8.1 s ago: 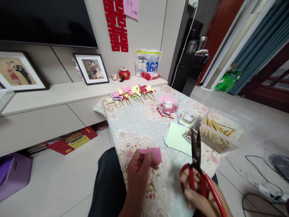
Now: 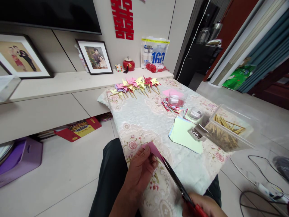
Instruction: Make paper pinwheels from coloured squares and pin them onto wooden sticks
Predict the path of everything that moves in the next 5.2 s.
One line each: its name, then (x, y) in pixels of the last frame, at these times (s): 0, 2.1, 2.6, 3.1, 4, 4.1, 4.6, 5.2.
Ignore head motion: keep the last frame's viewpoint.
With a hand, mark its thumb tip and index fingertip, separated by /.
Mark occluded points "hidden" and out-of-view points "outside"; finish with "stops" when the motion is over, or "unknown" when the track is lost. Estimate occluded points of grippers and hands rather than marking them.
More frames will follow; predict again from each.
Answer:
pink paper square: (154, 150) (156, 151) (156, 151) (142, 142) (161, 119) (162, 118) (171, 114) (174, 122)
red-handled scissors: hidden hidden hidden (188, 164) (179, 130) stops
left hand: (150, 147)/(149, 147) (156, 149)/(154, 150) (155, 150)/(154, 151) (140, 141)/(137, 143) (158, 119)/(154, 121) (160, 119)/(156, 120) (171, 113)/(165, 115) (176, 119)/(173, 122)

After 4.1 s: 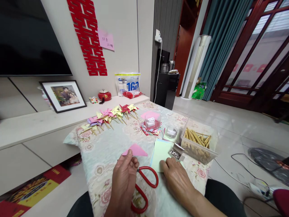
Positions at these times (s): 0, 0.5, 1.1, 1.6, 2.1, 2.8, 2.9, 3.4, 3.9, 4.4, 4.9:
pink paper square: (136, 151) (146, 142) (149, 150) (154, 149) (154, 150) (145, 149) (146, 150) (153, 150) (152, 156) stops
left hand: (133, 152)/(129, 155) (145, 141)/(141, 144) (150, 146)/(149, 150) (153, 149)/(150, 140) (154, 151)/(152, 144) (145, 148)/(143, 145) (145, 148)/(144, 145) (150, 149)/(148, 144) (152, 150)/(150, 154) stops
right hand: (170, 170)/(164, 171) (166, 161)/(160, 159) (154, 144)/(153, 139) (156, 143)/(155, 140) (155, 144)/(154, 143) (151, 153)/(151, 138) (149, 157)/(150, 139) (155, 146)/(153, 143) (154, 149)/(151, 145) (158, 145)/(152, 147) (157, 146)/(152, 148)

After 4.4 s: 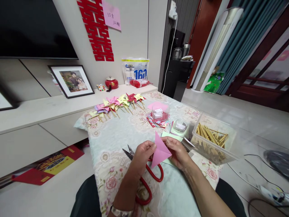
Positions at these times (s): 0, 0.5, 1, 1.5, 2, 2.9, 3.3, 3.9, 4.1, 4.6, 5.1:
pink paper square: (160, 151) (161, 151) (161, 151) (160, 152) (164, 153) (159, 143) (162, 145) (164, 137) (161, 137) (156, 140) (154, 140)
left hand: (158, 144)/(155, 149) (159, 145)/(156, 150) (159, 145)/(156, 150) (159, 145)/(157, 150) (156, 140)/(162, 147) (158, 144)/(160, 145) (146, 134)/(164, 142) (167, 148)/(164, 142) (164, 145)/(162, 141) (156, 140)/(156, 136) (156, 141)/(156, 138)
right hand: (165, 140)/(159, 141) (165, 141)/(159, 142) (165, 142)/(159, 142) (162, 148)/(159, 142) (163, 146)/(162, 141) (165, 140)/(162, 135) (166, 141)/(165, 136) (170, 135)/(170, 131) (167, 137)/(168, 132) (166, 138)/(167, 135) (163, 140)/(164, 137)

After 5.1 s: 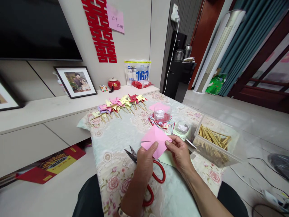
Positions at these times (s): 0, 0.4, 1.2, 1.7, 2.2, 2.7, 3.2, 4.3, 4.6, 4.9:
pink paper square: (156, 141) (150, 141) (151, 140) (151, 141) (152, 140) (154, 140) (154, 141) (159, 142) (165, 139) (160, 139)
left hand: (158, 142)/(158, 139) (154, 140)/(152, 139) (156, 141)/(154, 141) (156, 141)/(153, 139) (157, 142)/(157, 141) (157, 143)/(158, 145) (157, 143)/(158, 147) (161, 143)/(161, 139) (160, 143)/(153, 140) (156, 140)/(162, 139)
right hand: (165, 141)/(166, 138) (167, 146)/(165, 140) (162, 154)/(154, 153) (160, 152)/(155, 150) (158, 154)/(154, 155) (158, 151)/(156, 154) (160, 150)/(157, 153) (167, 142)/(169, 130) (173, 140)/(175, 131) (168, 148)/(163, 140)

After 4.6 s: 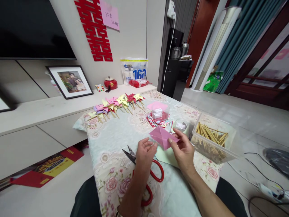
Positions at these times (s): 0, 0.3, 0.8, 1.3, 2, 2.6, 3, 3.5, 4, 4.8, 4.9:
pink paper square: (163, 137) (158, 138) (156, 143) (167, 173) (161, 145) (155, 146) (151, 145) (152, 144) (153, 145) stops
left hand: (158, 142)/(151, 139) (154, 139)/(160, 138) (156, 143)/(157, 138) (166, 167)/(172, 161) (143, 136)/(157, 141) (157, 145)/(154, 139) (154, 144)/(150, 139) (156, 146)/(153, 140) (157, 146)/(156, 146) (159, 147)/(158, 144) (159, 147)/(159, 144)
right hand: (171, 139)/(173, 129) (167, 147)/(161, 139) (172, 140)/(168, 138) (171, 161)/(165, 145) (170, 145)/(165, 146) (166, 151)/(159, 151) (163, 153)/(158, 150) (160, 153)/(156, 155) (160, 153)/(158, 156) (160, 149)/(163, 155) (160, 150)/(163, 155)

